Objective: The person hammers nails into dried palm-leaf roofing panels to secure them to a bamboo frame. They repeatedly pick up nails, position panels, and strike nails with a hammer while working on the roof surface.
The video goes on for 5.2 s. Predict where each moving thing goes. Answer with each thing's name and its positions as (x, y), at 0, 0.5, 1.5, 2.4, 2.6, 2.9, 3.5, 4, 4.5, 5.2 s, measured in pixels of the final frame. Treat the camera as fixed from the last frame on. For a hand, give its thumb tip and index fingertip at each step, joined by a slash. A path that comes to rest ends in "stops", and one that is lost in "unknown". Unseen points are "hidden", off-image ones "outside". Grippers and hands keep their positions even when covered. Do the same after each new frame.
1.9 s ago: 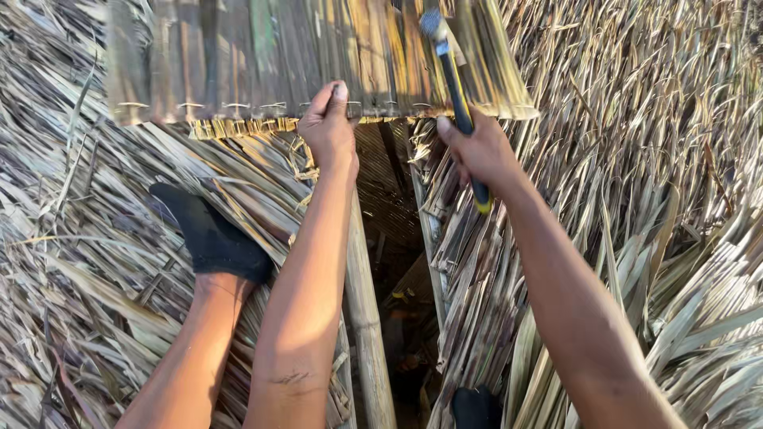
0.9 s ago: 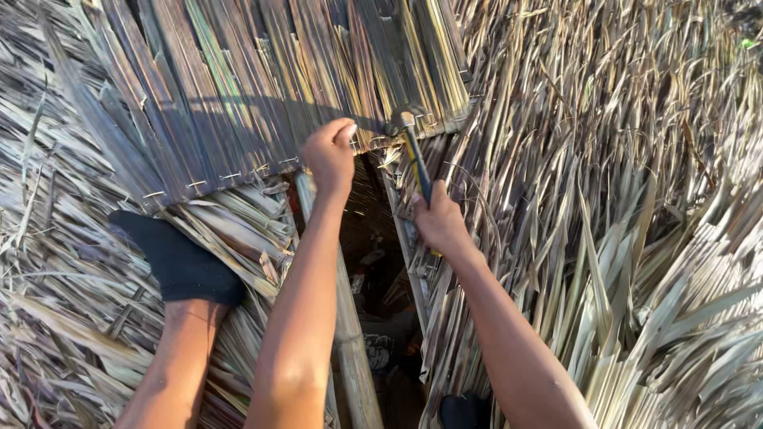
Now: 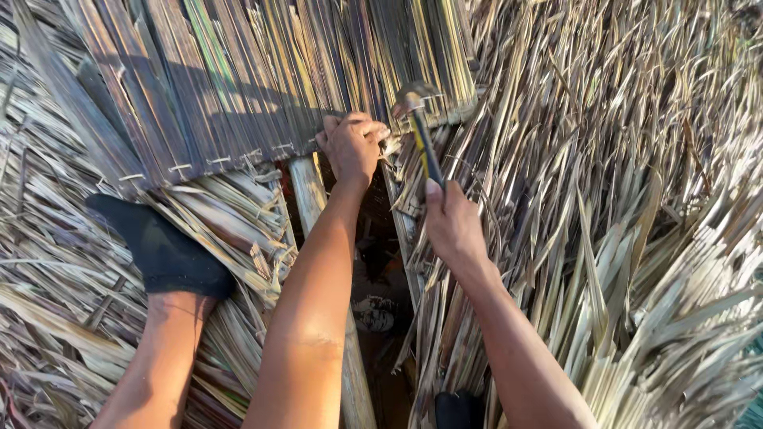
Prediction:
claw hammer with yellow and black handle: (427, 153) (438, 172) (570, 138) outside outside outside outside outside outside (352, 274)
left hand: (383, 130)/(384, 128) (363, 139)/(362, 131) (355, 130)/(354, 134) outside outside outside outside outside outside (273, 213)/(275, 207)
right hand: (432, 184)/(435, 207) (439, 192)/(451, 205) (503, 193)/(477, 183) outside outside outside outside outside outside (359, 303)/(378, 300)

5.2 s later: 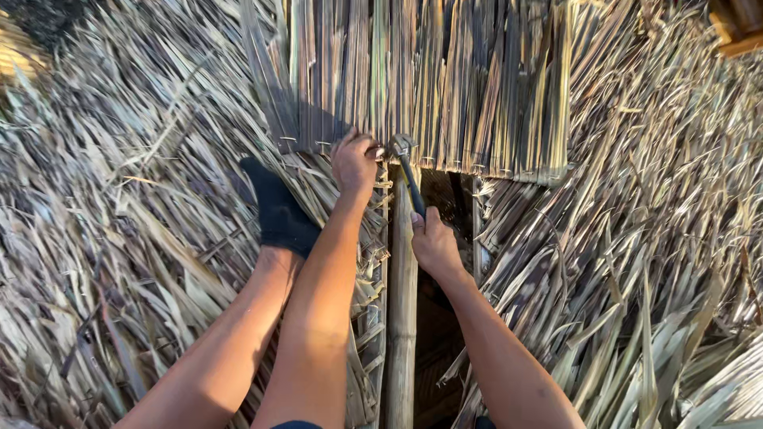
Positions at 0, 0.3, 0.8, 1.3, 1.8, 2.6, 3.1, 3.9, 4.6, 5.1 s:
claw hammer with yellow and black handle: (414, 193) (422, 184) (412, 180) (428, 195) (426, 182) (429, 174) (343, 267) outside outside outside
left hand: (371, 151)/(374, 147) (378, 150)/(380, 152) (372, 154)/(372, 149) (330, 140)/(321, 139) (327, 137)/(317, 146) (329, 140)/(319, 144) (291, 262)/(298, 253) outside outside outside
right hand: (414, 212)/(425, 218) (428, 212)/(431, 224) (415, 207)/(423, 211) (431, 212)/(436, 228) (430, 222)/(436, 237) (423, 207)/(421, 209) (347, 272)/(351, 297) outside outside outside

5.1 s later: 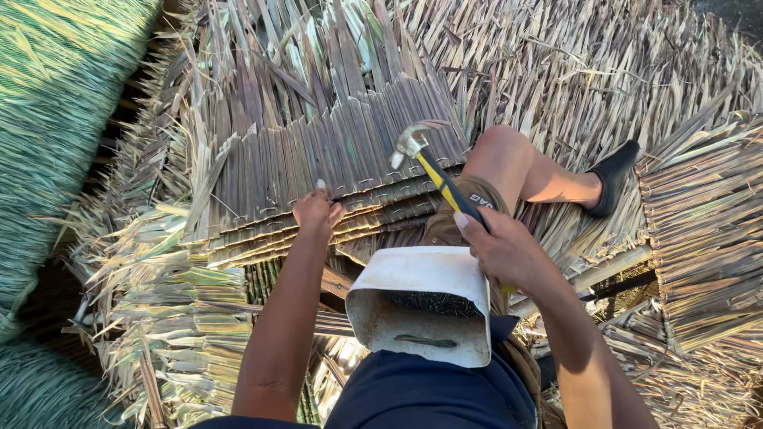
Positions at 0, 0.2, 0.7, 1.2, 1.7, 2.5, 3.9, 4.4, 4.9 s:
claw hammer with yellow and black handle: (448, 193) (422, 177) (406, 188) (486, 140) (719, 163) (634, 241) (684, 255) (679, 260) (713, 249)
reddish-streaked palm-leaf panel: (328, 143) (328, 134) (321, 133) (314, 55) (645, 14) (671, 147) (716, 151) (732, 150) (739, 134)
left hand: (326, 186)/(330, 191) (322, 178)/(327, 180) (317, 165)/(321, 169) (361, 53)/(354, 37) (622, 105)/(624, 102) (598, 174)/(589, 177) (661, 169)/(651, 174) (680, 228)/(686, 229) (691, 228)/(692, 228)
right hand: (459, 216)/(474, 241) (423, 188)/(438, 208) (409, 190)/(423, 206) (485, 156)/(486, 174) (707, 171)/(673, 189) (632, 241)/(611, 253) (676, 255)/(656, 270) (668, 254)/(649, 272) (697, 246)/(672, 259)

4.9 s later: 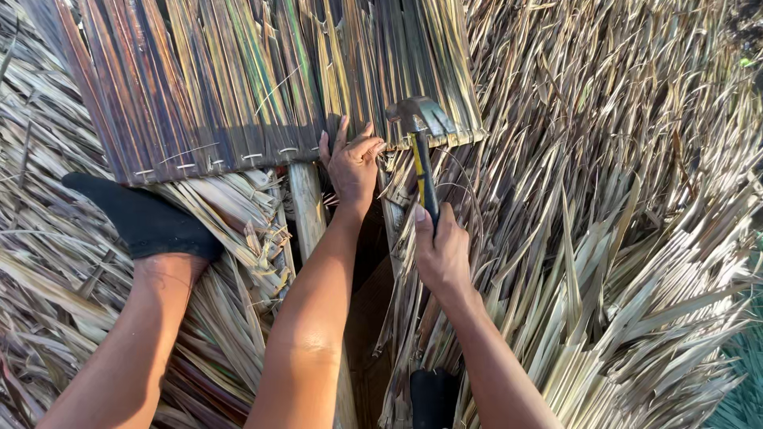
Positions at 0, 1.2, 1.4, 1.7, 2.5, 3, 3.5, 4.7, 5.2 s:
claw hammer with yellow and black handle: (424, 181) (409, 201) (406, 204) (411, 196) (407, 193) (289, 305) outside outside (382, 301)
left hand: (380, 143)/(381, 142) (351, 163)/(336, 178) (345, 164)/(332, 177) (345, 162)/(328, 178) (335, 178)/(330, 181) (238, 323)/(243, 306) outside (305, 410)/(310, 401) (327, 259)/(328, 251)
right hand: (420, 207)/(427, 225) (409, 223)/(422, 237) (404, 223)/(419, 238) (412, 229)/(419, 245) (394, 216)/(403, 220) (285, 326)/(302, 336) outside outside (385, 328)/(402, 330)

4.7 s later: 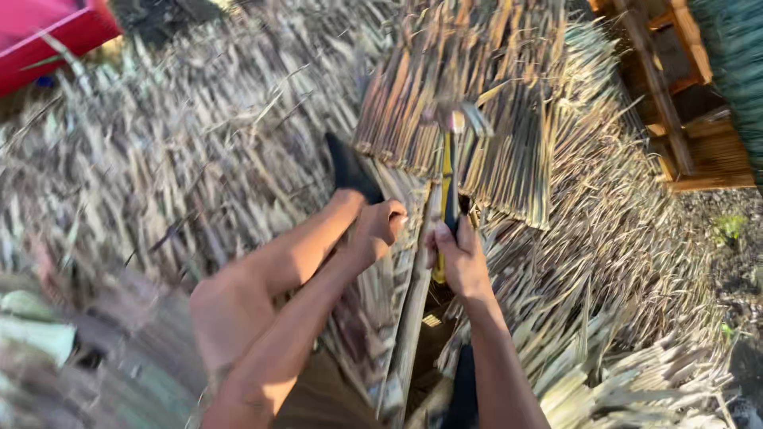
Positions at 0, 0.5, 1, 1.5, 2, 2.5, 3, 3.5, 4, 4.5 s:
claw hammer with yellow and black handle: (448, 191) (451, 218) (450, 204) (463, 204) (468, 220) (469, 219) (457, 193) (463, 196) (432, 205) (260, 330)
left hand: (401, 217)/(405, 215) (422, 189)/(426, 185) (430, 176)/(433, 173) (429, 173)/(433, 173) (394, 152)/(388, 149) (387, 150)/(379, 148) (384, 158)/(376, 166) (383, 147)/(375, 151) (316, 199)/(318, 193) outside/(294, 410)
right hand: (442, 222)/(436, 226) (446, 231)/(452, 245) (447, 216)/(450, 230) (454, 220)/(449, 238) (464, 235)/(459, 247) (465, 231)/(461, 243) (454, 212)/(455, 228) (452, 213)/(457, 222) (431, 213)/(426, 223) (284, 373)/(306, 369)

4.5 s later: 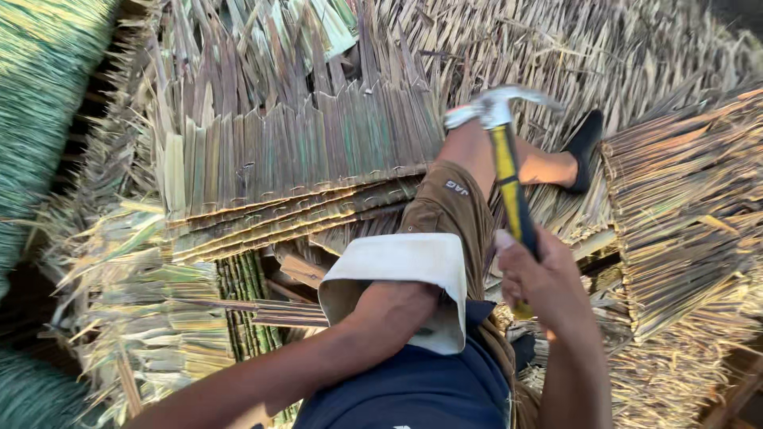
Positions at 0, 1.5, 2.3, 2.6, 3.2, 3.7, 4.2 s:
claw hammer with yellow and black handle: (513, 197) (425, 204) (616, 193) (699, 234) (696, 294) outside outside
green-tinged palm-leaf panel: (298, 143) (286, 151) outside (593, 167) (623, 248) (754, 238) outside
left hand: (426, 298)/(438, 273) (330, 196)/(337, 180) outside (587, 109)/(578, 103) (590, 213)/(589, 213) (548, 241)/(537, 235) (597, 224)/(597, 222)
right hand: (498, 239)/(505, 253) (424, 244)/(437, 258) (586, 226)/(585, 243) (657, 243)/(657, 243) (660, 283)/(661, 284) outside (741, 250)/(748, 259)

